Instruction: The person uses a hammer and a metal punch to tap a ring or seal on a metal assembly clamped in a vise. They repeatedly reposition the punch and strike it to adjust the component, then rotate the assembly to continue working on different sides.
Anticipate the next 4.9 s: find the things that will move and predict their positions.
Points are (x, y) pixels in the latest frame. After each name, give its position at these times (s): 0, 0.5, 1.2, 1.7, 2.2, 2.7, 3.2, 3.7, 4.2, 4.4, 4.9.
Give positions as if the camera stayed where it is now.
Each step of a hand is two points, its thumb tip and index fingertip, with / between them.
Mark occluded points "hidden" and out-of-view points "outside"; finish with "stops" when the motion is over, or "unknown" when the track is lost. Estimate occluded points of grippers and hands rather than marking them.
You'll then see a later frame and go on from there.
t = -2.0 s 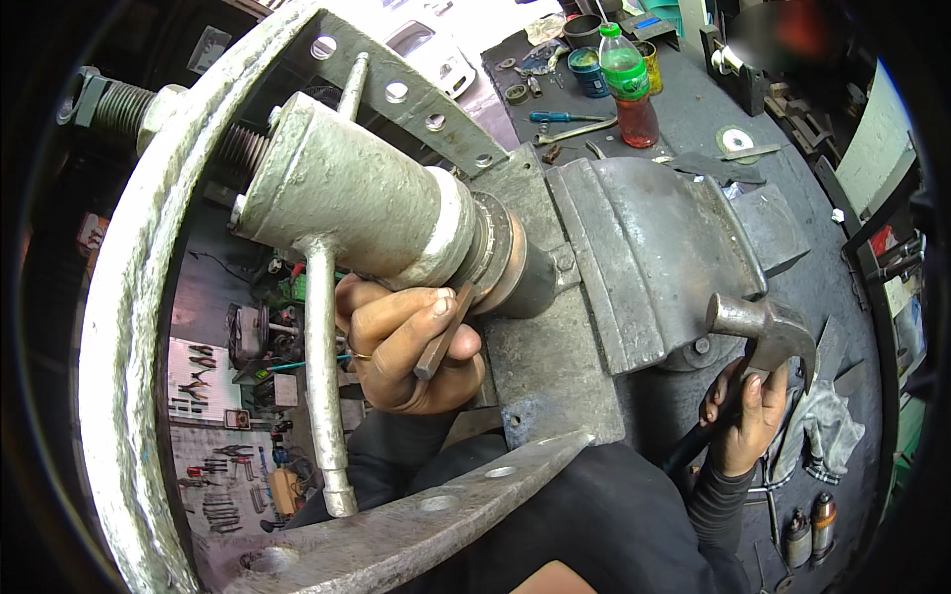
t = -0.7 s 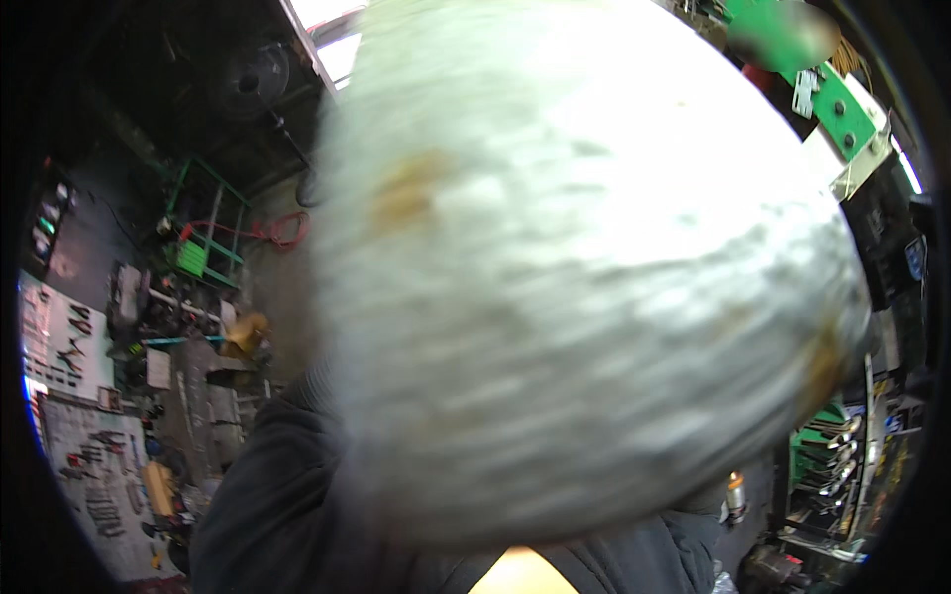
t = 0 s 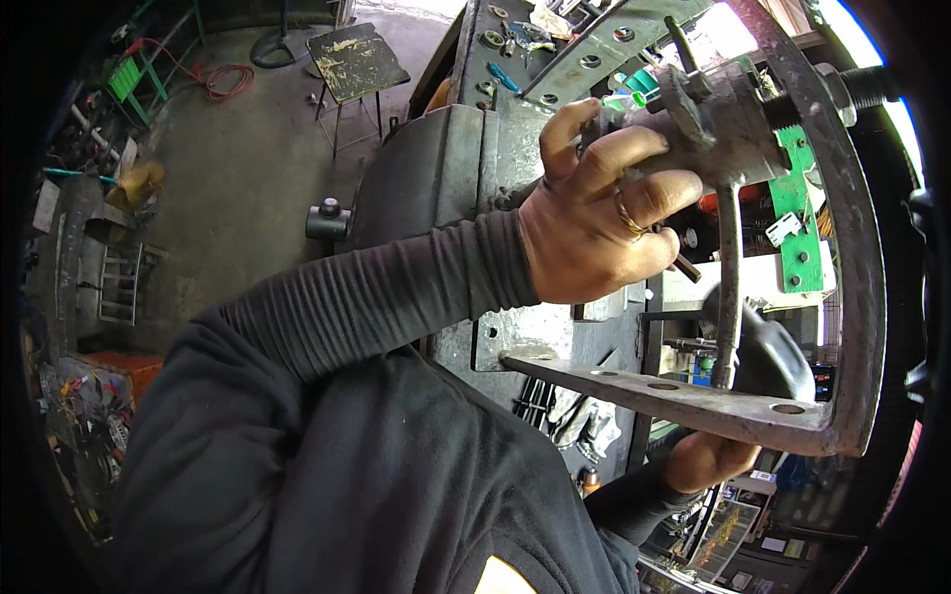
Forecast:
steel claw hammer with dark handle: (765, 380) (825, 397) (796, 397) (758, 384) (782, 410) (788, 411) (799, 421) (774, 398) (772, 395) (771, 394) (782, 396)
short metal punch: (679, 263) (688, 264) (683, 266) (682, 269) (681, 273) (682, 274) (676, 292) (678, 291) (678, 282) (678, 279) (682, 265)
left hand: (640, 249)/(658, 250) (660, 241)/(676, 232) (653, 241)/(670, 228) (642, 237)/(660, 237) (644, 234)/(666, 232) (645, 233)/(666, 232) (647, 251)/(662, 253) (641, 251)/(664, 254) (646, 247)/(664, 244) (645, 244)/(663, 238) (646, 226)/(672, 208)
right hand: (736, 408)/(758, 394) (770, 403)/(792, 393) (745, 413)/(760, 399) (721, 400)/(722, 384) (739, 407)/(729, 391) (758, 416)/(735, 401) (765, 438)/(739, 418) (750, 423)/(731, 403) (749, 416)/(735, 396) (746, 413)/(734, 393) (755, 416)/(748, 391)

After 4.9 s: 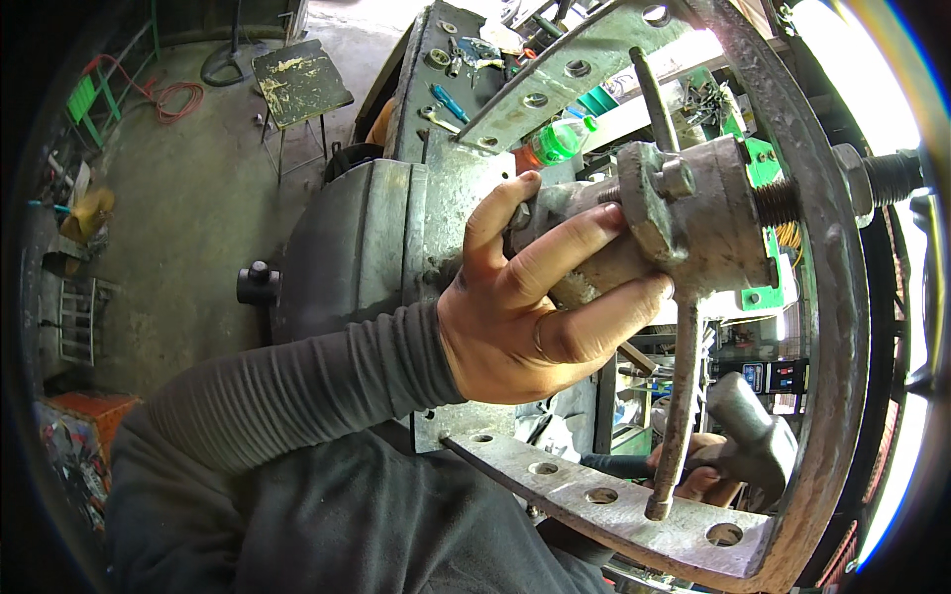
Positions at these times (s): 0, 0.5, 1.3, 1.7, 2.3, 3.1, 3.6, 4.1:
steel claw hammer with dark handle: (739, 453) (729, 450) (728, 440) (755, 449) (761, 450) (771, 455) (735, 443) (733, 431)
left hand: (593, 304)/(623, 296) (594, 300)/(622, 294) (591, 300)/(616, 301) (591, 295)/(611, 300) (594, 300)/(609, 305) (595, 299)/(615, 304) (592, 309)/(616, 314) (595, 295)/(616, 303)
right hand: (709, 477)/(704, 445) (701, 465)/(706, 432) (687, 440)/(717, 414) (705, 449)/(736, 414) (714, 446)/(735, 414) (727, 457)/(732, 430) (718, 465)/(712, 438) (702, 465)/(700, 434)

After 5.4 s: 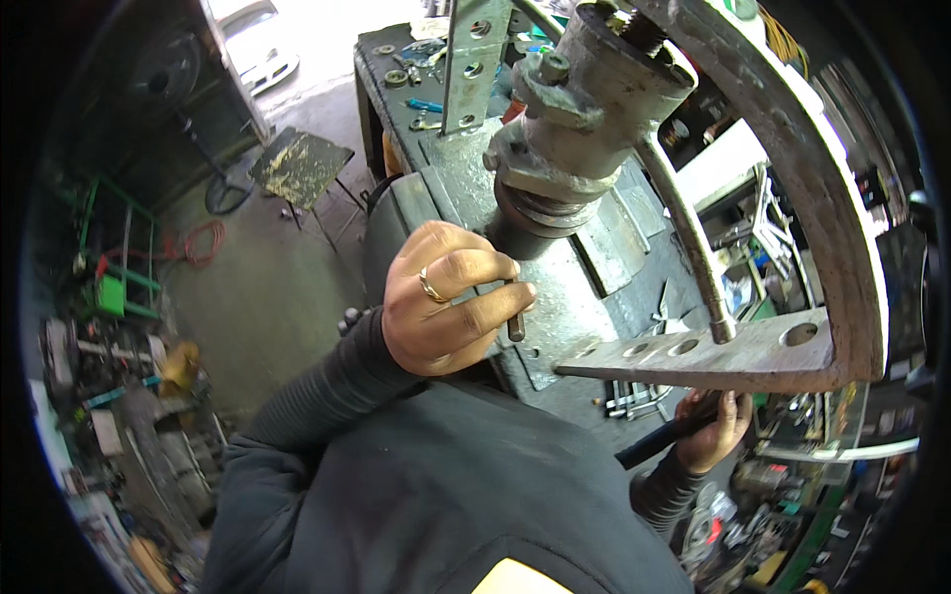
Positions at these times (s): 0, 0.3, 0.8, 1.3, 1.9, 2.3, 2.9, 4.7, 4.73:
steel claw hammer with dark handle: (710, 411) (699, 477) (566, 577) (632, 530) (660, 494) (657, 496) (628, 495) (645, 491) (643, 485)
short metal punch: (514, 309) (463, 302) (439, 307) (508, 259) (520, 268) (524, 293) (544, 296) (590, 267) (593, 268)
left hand: (509, 295)/(526, 290) (472, 303)/(478, 284) (454, 317)/(455, 296) (515, 244)/(537, 238) (526, 253)/(544, 243) (515, 287)/(545, 278) (533, 301)/(558, 287) (562, 253)/(591, 243) (563, 253)/(593, 242)
right hand: (736, 390)/(725, 384) (699, 480)/(699, 452) (559, 576)/(566, 551) (622, 533)/(619, 511) (647, 498)/(644, 477) (659, 497)/(652, 480) (663, 487)/(653, 470) (586, 511)/(642, 493) (588, 501)/(643, 484)

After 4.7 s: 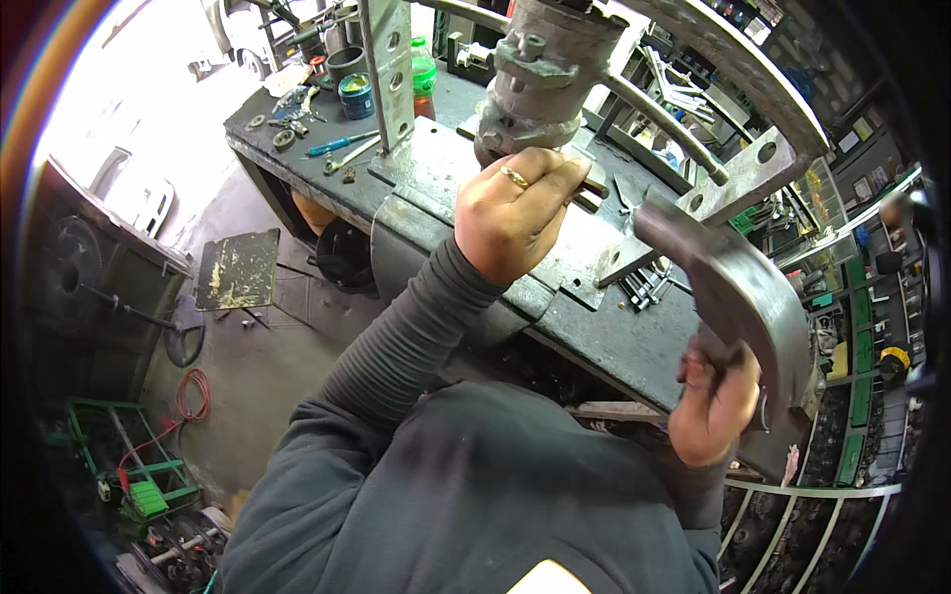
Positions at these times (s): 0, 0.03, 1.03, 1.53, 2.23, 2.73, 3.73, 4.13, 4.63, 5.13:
steel claw hammer with dark handle: (724, 319) (720, 316) (729, 277) (787, 310) (747, 275) (806, 336) (750, 352) (685, 364) (643, 390) (641, 370)
short metal punch: (585, 184) (589, 184) (597, 165) (597, 163) (597, 164) (600, 161) (493, 242) (420, 228) (459, 257) (415, 242)
left hand: (556, 186)/(579, 165) (557, 186)/(580, 164) (566, 178)/(584, 152) (561, 178)/(582, 151) (559, 182)/(580, 152) (573, 181)/(583, 159) (495, 247)/(503, 226) (421, 236)/(418, 202) (466, 261)/(455, 235) (414, 248)/(410, 224)
right hand: (695, 361)/(722, 323) (691, 353)/(719, 315) (708, 318)/(722, 290) (745, 333)/(756, 294) (716, 306)/(741, 271) (756, 342)/(773, 297) (730, 378)/(727, 334) (658, 385)/(658, 357) (619, 411)/(615, 380) (631, 394)/(624, 366)

